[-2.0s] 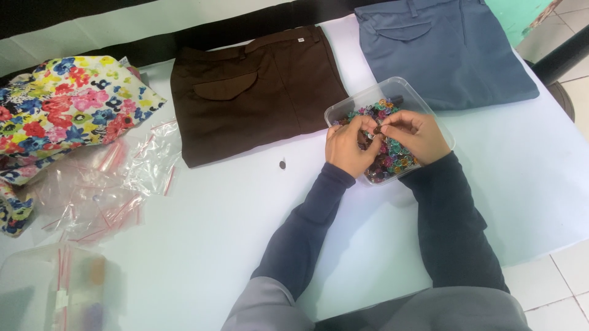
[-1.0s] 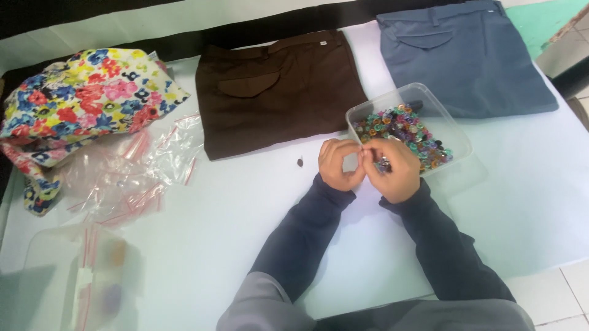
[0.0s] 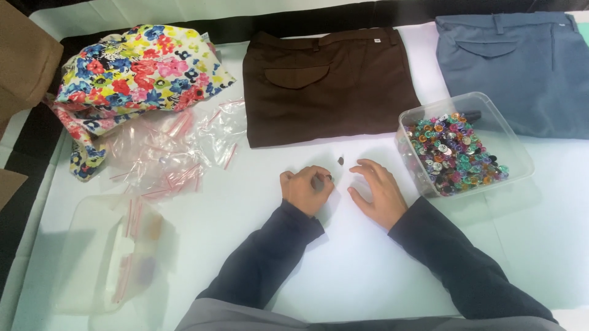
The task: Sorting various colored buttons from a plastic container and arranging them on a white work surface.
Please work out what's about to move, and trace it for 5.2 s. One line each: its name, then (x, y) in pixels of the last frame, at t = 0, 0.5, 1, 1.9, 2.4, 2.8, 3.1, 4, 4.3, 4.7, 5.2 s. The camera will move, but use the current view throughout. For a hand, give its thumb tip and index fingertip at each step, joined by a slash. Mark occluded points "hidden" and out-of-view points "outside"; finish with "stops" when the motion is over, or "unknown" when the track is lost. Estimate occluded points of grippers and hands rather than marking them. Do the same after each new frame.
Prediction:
dark brown button: (341, 161) (335, 163) (334, 170) (338, 174) stops
left hand: (327, 179)/(328, 178) (330, 177)/(328, 175) (327, 175)/(325, 172) (326, 178)/(323, 177) (327, 179)/(323, 176) (327, 179)/(322, 174) (343, 186)/(339, 170) (436, 164)/(439, 147) (438, 158)/(431, 150) (441, 173)/(425, 151) (437, 172)/(426, 160)
right hand: (349, 189)/(350, 170) (335, 177)/(335, 169) (336, 172)/(334, 166) (338, 178)/(335, 172) (338, 178)/(335, 171) (338, 178)/(335, 170) (344, 176)/(340, 164) (445, 141)/(435, 137) (438, 134)/(433, 142) (434, 167)/(433, 139) (434, 167)/(431, 146)

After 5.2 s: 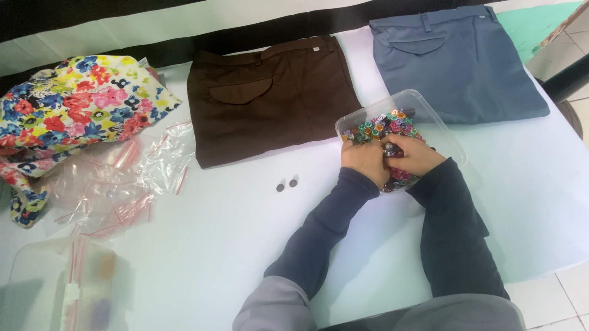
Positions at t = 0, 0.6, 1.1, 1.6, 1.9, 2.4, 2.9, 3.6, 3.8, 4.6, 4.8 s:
left hand: (385, 168)/(374, 157) (396, 168)/(375, 136) (393, 168)/(372, 150) (382, 160)/(372, 158) (386, 150)/(376, 152) (390, 149)/(378, 144) (388, 152)/(378, 149) (396, 153)/(384, 146) (389, 148)/(383, 136) (383, 138)/(384, 135) (373, 132)/(378, 130)
right hand: (382, 163)/(378, 144) (384, 162)/(376, 130) (383, 169)/(373, 140) (381, 151)/(372, 138) (388, 138)/(381, 131) (395, 131)/(385, 123) (395, 138)/(386, 130) (391, 133)/(384, 125) (390, 140)/(387, 128) (375, 155)/(382, 124) (395, 133)/(394, 124)

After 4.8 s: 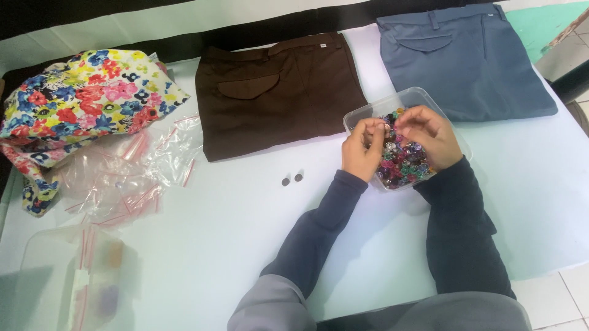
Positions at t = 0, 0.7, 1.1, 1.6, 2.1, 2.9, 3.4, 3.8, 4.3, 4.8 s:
dark brown button: (382, 125) (368, 147) (332, 171) (287, 187) (269, 182) stops
left hand: (378, 128)/(383, 125) (367, 149)/(368, 144) (327, 172)/(330, 171) (285, 190)/(286, 186) (267, 184)/(268, 183) (271, 186)/(270, 182) (271, 184)/(262, 171) (312, 209)/(305, 192) (338, 191)/(330, 172) (392, 167)/(383, 168)
right hand: (400, 129)/(400, 120) (370, 147)/(369, 145) (333, 171)/(335, 166) (300, 196)/(301, 175) (301, 198)/(301, 173) (284, 188)/(284, 179) (291, 186)/(291, 165) (302, 196)/(301, 175) (378, 134)/(403, 114) (379, 142)/(399, 111)

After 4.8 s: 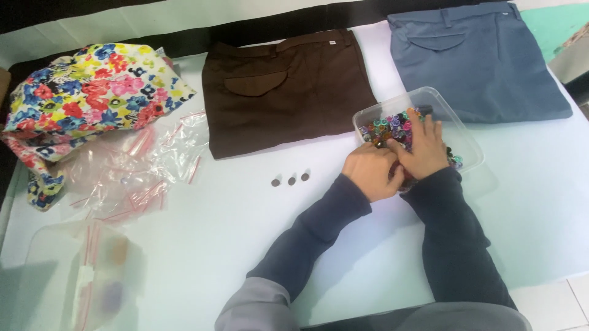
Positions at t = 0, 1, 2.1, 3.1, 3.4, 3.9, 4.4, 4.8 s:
left hand: (402, 167)/(392, 168) (405, 169)/(385, 148) (404, 165)/(399, 129) (413, 171)/(394, 154) (411, 167)/(396, 157) (408, 158)/(394, 148) (408, 156)/(396, 138) (405, 155)/(397, 136)
right hand: (388, 141)/(409, 110) (392, 163)/(388, 137) (423, 132)/(405, 125) (393, 133)/(394, 135) (398, 132)/(396, 148) (403, 121)/(403, 124) (411, 123)/(408, 124) (413, 127)/(407, 120)

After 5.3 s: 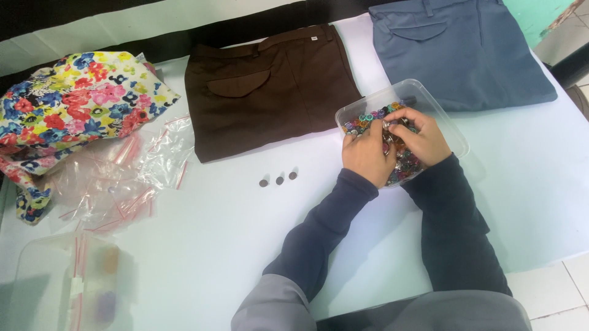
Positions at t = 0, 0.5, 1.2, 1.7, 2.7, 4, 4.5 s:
dark brown button: hidden hidden hidden hidden (385, 130) (303, 180) (254, 186)
left hand: (392, 146)/(383, 132) (389, 143)/(381, 132) (397, 139)/(386, 118) (393, 134)/(382, 127) (386, 135)/(382, 131) (304, 180)/(304, 180) (256, 188)/(256, 186)
right hand: (390, 125)/(383, 118) (402, 115)/(388, 115) (392, 116)/(392, 107) (393, 113)/(386, 110) (392, 127)/(386, 122) (307, 178)/(309, 177) (281, 189)/(279, 178)

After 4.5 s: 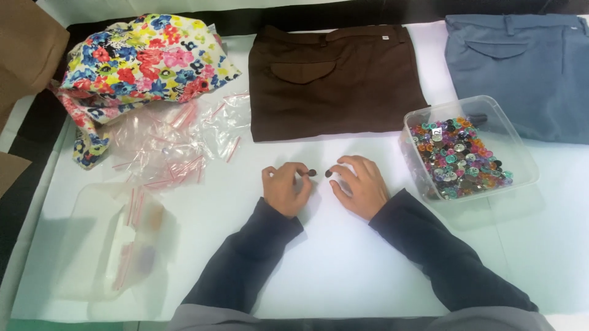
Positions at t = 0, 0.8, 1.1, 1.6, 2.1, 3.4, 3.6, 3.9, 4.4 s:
left hand: (306, 176)/(306, 174) (303, 177)/(304, 172) (311, 180)/(304, 166) (312, 180)/(306, 167) (314, 181)/(303, 162) (447, 156)/(455, 135) (451, 157)/(464, 133) (439, 158)/(443, 131) (441, 170)/(437, 140)
right hand: (331, 182)/(331, 170) (336, 181)/(334, 167) (346, 178)/(343, 163) (346, 176)/(346, 169) (345, 173)/(347, 160) (447, 140)/(460, 124) (448, 145)/(454, 123) (436, 163)/(435, 138) (439, 172)/(437, 141)

